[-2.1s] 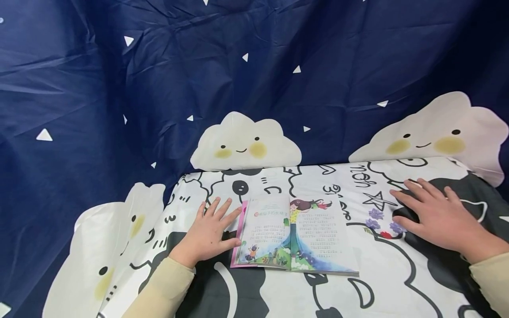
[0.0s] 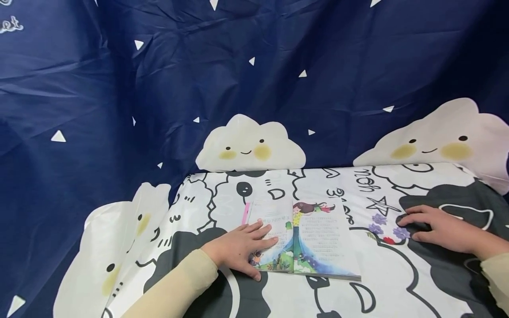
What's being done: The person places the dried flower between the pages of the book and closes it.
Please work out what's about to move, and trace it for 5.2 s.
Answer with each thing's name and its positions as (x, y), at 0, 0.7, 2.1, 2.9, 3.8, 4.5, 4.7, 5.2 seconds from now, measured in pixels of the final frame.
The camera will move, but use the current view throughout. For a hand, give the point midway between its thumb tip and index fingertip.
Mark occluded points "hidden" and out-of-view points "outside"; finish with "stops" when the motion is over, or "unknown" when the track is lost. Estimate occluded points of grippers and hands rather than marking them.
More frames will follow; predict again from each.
purple dried flower: (401, 232) (400, 232) (359, 221) (348, 237) (348, 236) (339, 228) (333, 227) (321, 227)
right hand: (408, 233) (409, 231) (374, 218) (358, 217) (359, 236) (350, 226) (344, 226) (332, 225)

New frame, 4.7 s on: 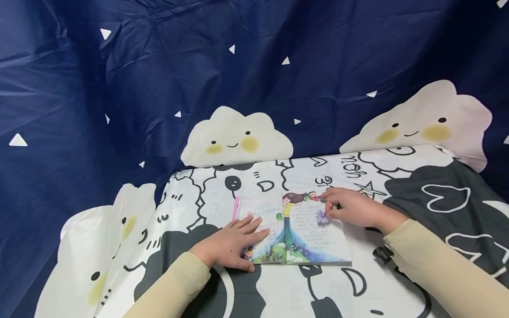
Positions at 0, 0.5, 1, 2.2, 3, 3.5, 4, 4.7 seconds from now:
purple dried flower: (323, 216) (311, 216) (311, 219) (310, 220) (310, 220) (310, 220) (310, 220) (302, 212)
right hand: (334, 215) (322, 215) (322, 217) (320, 207) (324, 201) (331, 199) (333, 200) (320, 192)

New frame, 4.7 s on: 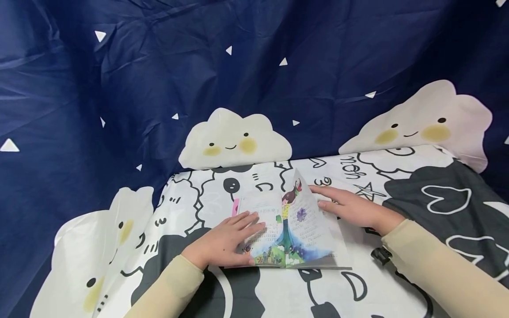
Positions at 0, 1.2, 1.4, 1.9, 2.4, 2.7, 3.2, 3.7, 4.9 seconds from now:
left hand: (266, 242) (283, 240) (283, 247) (280, 252) (276, 254) (276, 255) unknown
right hand: (319, 194) (291, 232) (291, 234) (295, 242) (309, 241) (323, 233) (334, 226) (354, 208) (369, 203)

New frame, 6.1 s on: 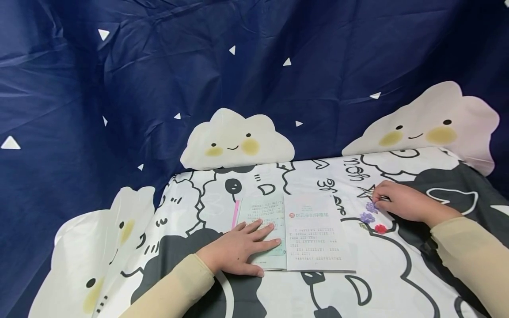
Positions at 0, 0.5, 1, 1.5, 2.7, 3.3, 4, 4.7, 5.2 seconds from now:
purple dried flower: (371, 207) (373, 204) (355, 205) (325, 217) (316, 229) (315, 229) (315, 229) (315, 229) (298, 221)
right hand: (381, 205) (382, 202) (365, 201) (336, 213) (326, 224) (328, 210) (337, 207) (331, 204) (314, 198)

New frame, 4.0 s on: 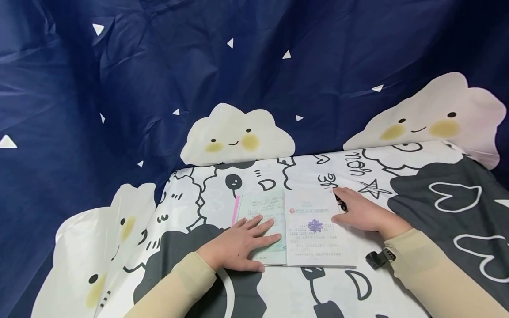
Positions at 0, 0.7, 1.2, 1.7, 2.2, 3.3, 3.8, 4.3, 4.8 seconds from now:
purple dried flower: (315, 226) (315, 226) (298, 218) hidden hidden hidden hidden hidden hidden
right hand: (338, 203) (331, 201) (314, 195) (301, 218) (297, 234) (319, 236) (324, 231) (335, 223) (359, 204)

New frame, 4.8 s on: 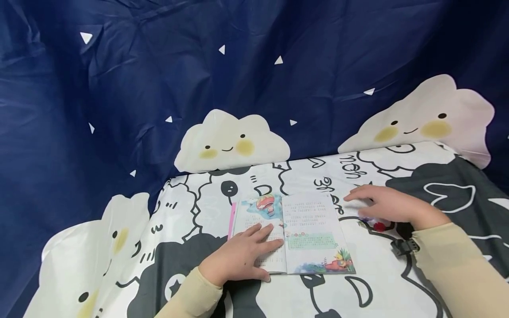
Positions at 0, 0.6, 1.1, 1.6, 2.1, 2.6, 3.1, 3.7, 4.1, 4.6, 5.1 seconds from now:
purple dried flower: (365, 216) (365, 216) (365, 216) (365, 216) (365, 216) (365, 216) (365, 215) (363, 215) (343, 212) (315, 224) (313, 229)
right hand: (355, 207) (370, 211) (372, 213) (371, 211) (366, 213) (371, 210) (367, 209) (366, 209) (348, 207) (321, 217) (317, 222)

